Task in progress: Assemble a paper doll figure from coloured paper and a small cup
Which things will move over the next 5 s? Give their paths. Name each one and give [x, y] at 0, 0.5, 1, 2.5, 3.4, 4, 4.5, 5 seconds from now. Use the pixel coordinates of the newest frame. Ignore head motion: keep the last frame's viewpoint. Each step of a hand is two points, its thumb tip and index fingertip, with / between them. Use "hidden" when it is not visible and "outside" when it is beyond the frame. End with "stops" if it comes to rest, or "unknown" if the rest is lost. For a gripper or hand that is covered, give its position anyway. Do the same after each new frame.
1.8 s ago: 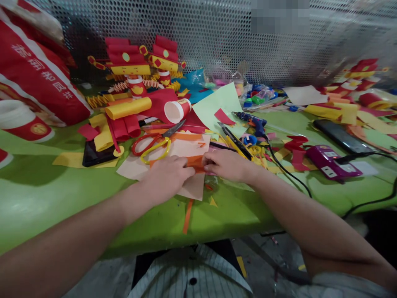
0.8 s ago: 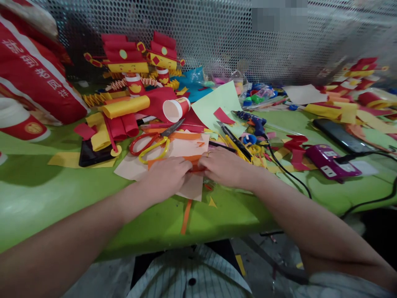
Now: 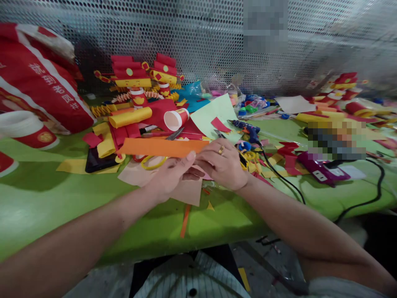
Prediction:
wide orange paper strip: [165, 148] [141, 145] [140, 153] [148, 159] stops
left hand: [196, 154]/[205, 167] [184, 148]/[190, 149] [184, 148]/[190, 146] [192, 152]/[201, 151] [191, 154]/[203, 150] [193, 152]/[201, 154] stops
right hand: [195, 158]/[195, 161] [195, 157]/[196, 153] [192, 161]/[196, 164] [199, 151]/[199, 153] [200, 150]/[201, 154] [200, 150]/[202, 154] [201, 150]/[201, 154] [202, 149]/[204, 155]

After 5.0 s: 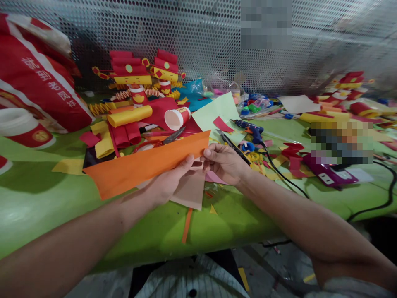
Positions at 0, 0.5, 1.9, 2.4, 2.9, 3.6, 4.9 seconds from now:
wide orange paper strip: [149, 163] [152, 167] [159, 170] [176, 177] [176, 190] [178, 189] [177, 186]
left hand: [195, 155]/[202, 155] [199, 158]/[203, 152] [197, 159]/[202, 161] [171, 135]/[186, 147] [191, 169]/[177, 181] stops
right hand: [205, 151]/[207, 156] [204, 152]/[210, 156] [207, 146]/[208, 153] [212, 143]/[214, 150] [206, 146]/[209, 152] stops

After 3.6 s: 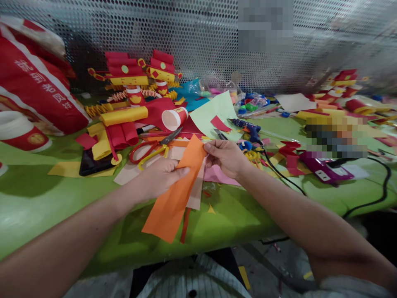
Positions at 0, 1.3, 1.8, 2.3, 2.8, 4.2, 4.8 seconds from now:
wide orange paper strip: [176, 190] [175, 187] [175, 188] [176, 191] [173, 205] [175, 205] [171, 198]
left hand: [190, 171]/[174, 181] [190, 170]/[173, 180] [190, 172]/[177, 184] [191, 173]/[185, 186] unknown
right hand: [203, 145]/[203, 150] [204, 146]/[206, 151] [204, 147]/[208, 151] [203, 148]/[208, 152] [189, 162]/[199, 164] [187, 169]/[203, 166] [192, 165]/[195, 163]

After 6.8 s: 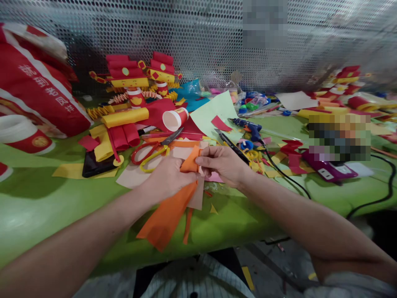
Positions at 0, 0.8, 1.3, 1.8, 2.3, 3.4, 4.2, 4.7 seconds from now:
wide orange paper strip: [176, 199] [178, 198] [179, 195] [181, 194] [183, 192] [198, 144] [216, 127] [225, 127]
right hand: [194, 161]/[200, 163] [193, 156]/[201, 160] [193, 161]/[201, 163] [193, 158]/[202, 161] [195, 157]/[199, 159] [213, 135]/[215, 134] [198, 146]/[197, 152] [202, 146]/[199, 148]

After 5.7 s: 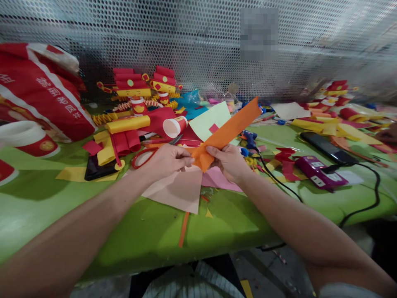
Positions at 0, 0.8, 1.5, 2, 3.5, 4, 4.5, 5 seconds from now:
wide orange paper strip: [225, 135] [221, 137] [221, 137] [221, 138] [227, 173] [225, 169] [221, 172] [216, 179]
left hand: [196, 161]/[190, 168] [189, 150]/[187, 159] [192, 153]/[186, 159] [195, 153]/[182, 159] [194, 166]/[195, 172] [193, 162]/[190, 168] [193, 163]/[187, 168] [192, 165]/[189, 177]
right hand: [206, 147]/[204, 150] [207, 146]/[205, 151] [206, 147]/[204, 150] [205, 150]/[202, 152] [198, 159]/[200, 165] [204, 154]/[201, 152] [201, 157]/[195, 157] [199, 159]/[199, 166]

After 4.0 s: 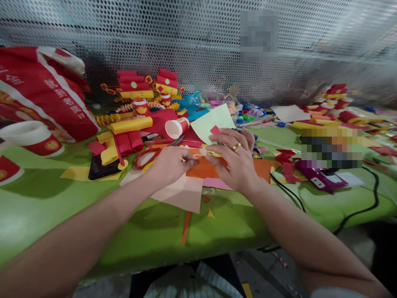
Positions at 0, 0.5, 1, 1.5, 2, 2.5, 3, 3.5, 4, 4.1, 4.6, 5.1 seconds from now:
wide orange paper strip: [227, 169] [222, 172] [217, 179] [218, 182] [221, 189] [221, 188] [221, 190] [220, 190] stops
left hand: [195, 162]/[193, 168] [195, 163]/[189, 168] [194, 165]/[191, 176] [194, 166]/[192, 173] [197, 167]/[193, 174] [198, 161]/[191, 169] [197, 163]/[193, 166] [199, 161]/[189, 171] [198, 163]/[193, 168] [198, 165]/[193, 168] [197, 162]/[189, 170] [195, 163]/[191, 167]
right hand: [206, 154]/[203, 152] [203, 157]/[197, 157] [201, 159]/[201, 166] [202, 161]/[200, 166] [201, 162]/[203, 170] [202, 159]/[204, 165] [202, 161]/[203, 165] [200, 160]/[204, 166] [201, 161]/[204, 167] [201, 162]/[203, 167] [201, 162]/[203, 168] [202, 162]/[207, 168]

